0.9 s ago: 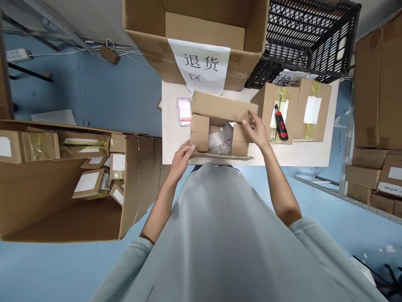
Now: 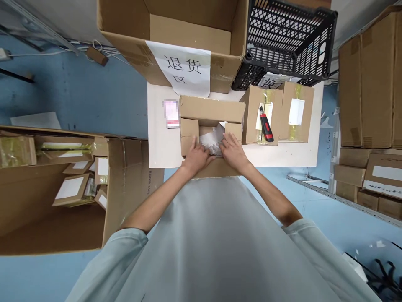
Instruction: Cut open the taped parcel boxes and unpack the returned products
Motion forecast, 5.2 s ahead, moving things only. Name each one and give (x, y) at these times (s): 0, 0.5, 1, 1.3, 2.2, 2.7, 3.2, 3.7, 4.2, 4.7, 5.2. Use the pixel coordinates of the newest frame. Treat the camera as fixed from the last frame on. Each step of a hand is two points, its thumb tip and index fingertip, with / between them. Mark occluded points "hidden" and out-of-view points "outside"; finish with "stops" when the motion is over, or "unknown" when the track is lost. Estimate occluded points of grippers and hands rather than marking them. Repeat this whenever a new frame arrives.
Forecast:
brown cardboard parcel box: (212, 137) (209, 138) (206, 136) (206, 137) (205, 137) (206, 137) (206, 139) stops
green and pink product box: hidden (230, 134) (230, 134) (230, 134) (228, 138) (228, 140) (223, 132) (226, 111) (220, 100) (213, 99) (217, 87)
left hand: (214, 157)/(214, 153) (189, 152)/(183, 140) (232, 139)/(242, 132) (218, 141)/(225, 133) (228, 145)/(229, 145) (224, 147)/(226, 141) (213, 140)/(209, 126) (224, 135)/(203, 115) (230, 135)/(211, 113) (205, 130)/(196, 112) (211, 116)/(200, 102)
right hand: (222, 151)/(214, 146) (235, 167)/(237, 141) (233, 165)/(234, 143) (234, 164)/(234, 144) (234, 161)/(234, 145) (234, 161)/(234, 145) (236, 158)/(235, 142) (238, 128)/(241, 101) (213, 117)/(243, 79) (214, 97)/(229, 72) unknown

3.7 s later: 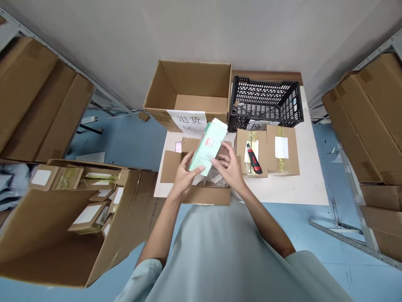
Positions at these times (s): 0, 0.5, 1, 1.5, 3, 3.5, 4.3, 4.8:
green and pink product box: (208, 148) (203, 141) (196, 140) (201, 133) (207, 132) (209, 139) (218, 145) (215, 141)
left hand: (205, 165)/(195, 151) (210, 165)/(200, 149) (187, 161)/(188, 150) (193, 152)/(190, 143) (207, 153)/(200, 143) (200, 160)/(199, 150) (208, 165)/(205, 157) (217, 166)/(207, 147)
right hand: (211, 159)/(219, 141) (196, 152)/(216, 127) (192, 139)/(209, 124) unknown

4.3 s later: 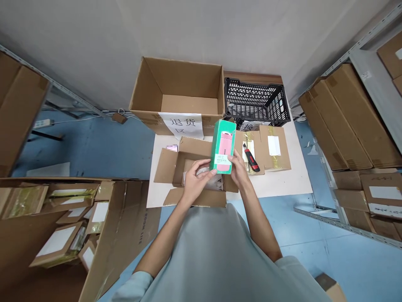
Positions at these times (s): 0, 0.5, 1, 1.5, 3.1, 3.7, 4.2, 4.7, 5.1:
green and pink product box: (223, 148) (217, 145) (220, 137) (223, 135) (236, 98) (226, 77) (210, 101) (208, 106) (211, 113)
left hand: (217, 169)/(211, 161) (224, 168)/(211, 150) (225, 156)/(212, 144) (222, 146)/(225, 144) (236, 105)/(237, 100) (226, 82)/(226, 79) (211, 100)/(209, 98) (210, 101)/(207, 97) (212, 115)/(210, 113)
right hand: (226, 153)/(225, 143) (220, 153)/(228, 139) (235, 144)/(232, 135) (248, 137)/(237, 127) (240, 95)/(238, 93) (228, 74)/(227, 74) (207, 98)/(209, 100) unknown

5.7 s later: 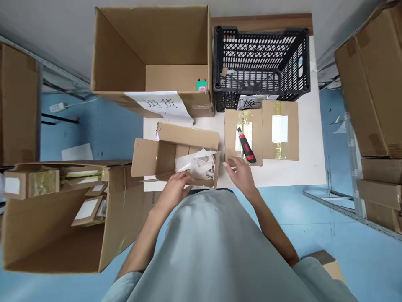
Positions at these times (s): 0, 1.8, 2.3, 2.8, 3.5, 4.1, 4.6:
brown cardboard parcel box: (185, 158) (184, 166) (181, 174) (190, 172) (185, 169) (188, 171) (188, 172)
left hand: (193, 187)/(195, 182) (138, 181)/(155, 169) unknown
right hand: (225, 162)/(225, 158) (203, 192)/(205, 183) (204, 205)/(206, 191) (209, 202)/(211, 192) (205, 201)/(210, 185) (197, 199)/(215, 181) (202, 196)/(216, 182)

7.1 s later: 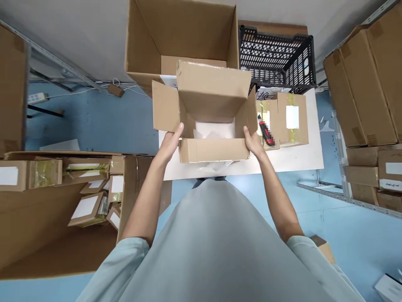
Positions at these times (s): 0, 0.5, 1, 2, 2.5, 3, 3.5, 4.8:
brown cardboard parcel box: (212, 116) (213, 131) (212, 109) (216, 128) (220, 119) (218, 121) (217, 113) (216, 109)
crumpled white packing paper: (214, 134) (214, 134) (214, 134) (214, 134) (214, 134) (214, 134) (214, 134) (222, 150)
left hand: (184, 125)/(185, 121) (194, 140)/(194, 139) (181, 122)/(187, 119) (194, 144)/(193, 135) unknown
right hand: (242, 124)/(242, 125) (242, 142)/(241, 140) (240, 120)/(241, 119) (244, 142)/(242, 137) (246, 134)/(245, 133) (244, 143)/(242, 140) unknown

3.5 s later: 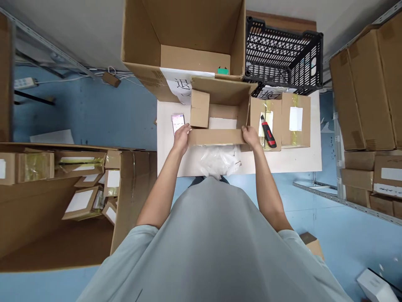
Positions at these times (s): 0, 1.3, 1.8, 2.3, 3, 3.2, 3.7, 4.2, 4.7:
brown cardboard parcel box: (220, 112) (219, 108) (219, 108) (219, 108) (216, 114) (215, 121) (216, 135) (214, 143) (216, 149)
crumpled white packing paper: (217, 160) (224, 149) (249, 134) (213, 99) (217, 108) stops
left hand: (190, 127)/(192, 123) (221, 160)/(222, 156) (228, 152)/(237, 141) (221, 120)/(220, 117) (195, 125)/(194, 120) (193, 133)/(191, 130) (191, 141)/(193, 144) (191, 151)/(191, 148) (193, 158)/(192, 145)

